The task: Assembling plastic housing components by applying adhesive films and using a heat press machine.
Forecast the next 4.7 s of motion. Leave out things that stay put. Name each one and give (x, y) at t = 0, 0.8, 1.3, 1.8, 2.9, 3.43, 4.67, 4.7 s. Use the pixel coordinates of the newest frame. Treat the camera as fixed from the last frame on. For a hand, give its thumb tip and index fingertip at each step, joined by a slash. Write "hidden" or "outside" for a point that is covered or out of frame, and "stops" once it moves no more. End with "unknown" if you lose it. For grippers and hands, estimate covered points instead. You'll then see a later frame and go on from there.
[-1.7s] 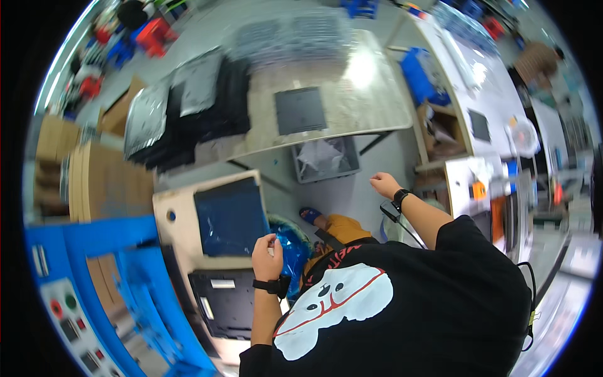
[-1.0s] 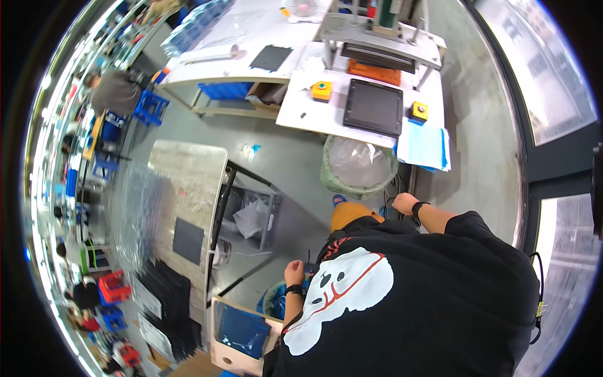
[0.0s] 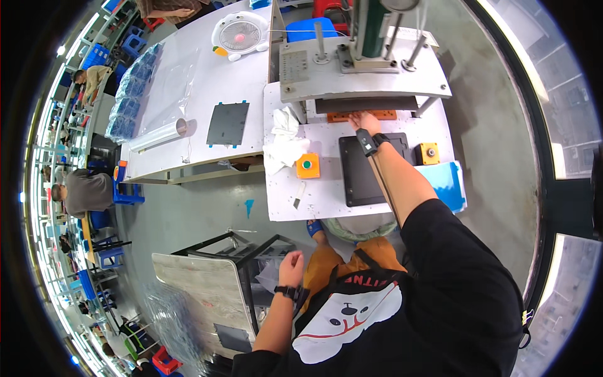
dark panel covered in blue film: hidden (321, 140) (242, 258) (208, 332) (199, 338) (199, 338) hidden hidden
dark gray panel with blue tabs: (227, 123) (227, 123) (227, 123) (204, 153) (205, 328) (199, 321) stops
left hand: (296, 262)/(295, 260) (279, 249)/(279, 247) (259, 272)/(260, 274) (231, 336)/(234, 335) (281, 331)/(281, 329) (259, 309)/(258, 305) (406, 216)/(408, 207) (408, 216)/(410, 207)
right hand: (338, 119)/(335, 117) (337, 154)/(334, 153) (292, 247)/(293, 249) (214, 165)/(215, 156) (216, 315)/(214, 317) (262, 286)/(261, 284) (431, 204)/(426, 207) (430, 205)/(426, 207)

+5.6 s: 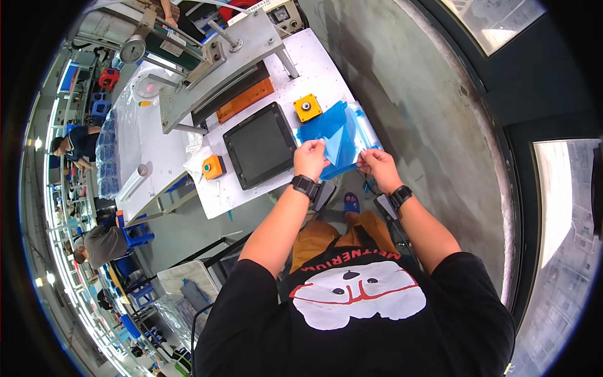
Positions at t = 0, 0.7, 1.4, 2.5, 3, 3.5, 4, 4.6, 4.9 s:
blue adhesive film sheet: (332, 139) (320, 140) (324, 137) (325, 139) (229, 113) (206, 176) (194, 213) (219, 244) (228, 240)
left hand: (324, 139)/(326, 144) (308, 138)/(312, 141) (322, 152)/(323, 152) (320, 158)/(315, 146) (200, 134)/(193, 127) (161, 209)/(158, 199) (194, 283)/(176, 248) (197, 315)/(203, 302) (244, 310)/(240, 296)
right hand: (364, 152)/(360, 156) (342, 136)/(337, 144) (343, 146)/(334, 148) (339, 143)/(330, 145) (333, 154)/(336, 141) (275, 183)/(268, 154) (221, 273)/(184, 235) (256, 302)/(216, 283) (266, 296)/(245, 264)

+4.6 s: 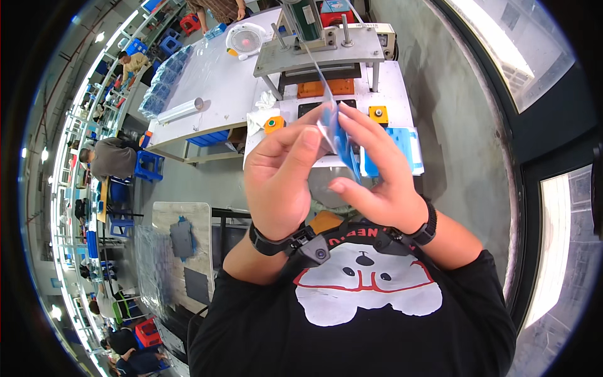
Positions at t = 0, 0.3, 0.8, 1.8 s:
blue adhesive film sheet: (334, 118) (340, 120) (366, 149) (368, 134)
left hand: (305, 135)/(321, 126) (349, 153)/(355, 138) (346, 148)/(353, 136) (358, 148)/(360, 141)
right hand: (337, 177)/(342, 120) (364, 159)/(360, 128) (379, 149)/(379, 143) (371, 149)/(367, 139)

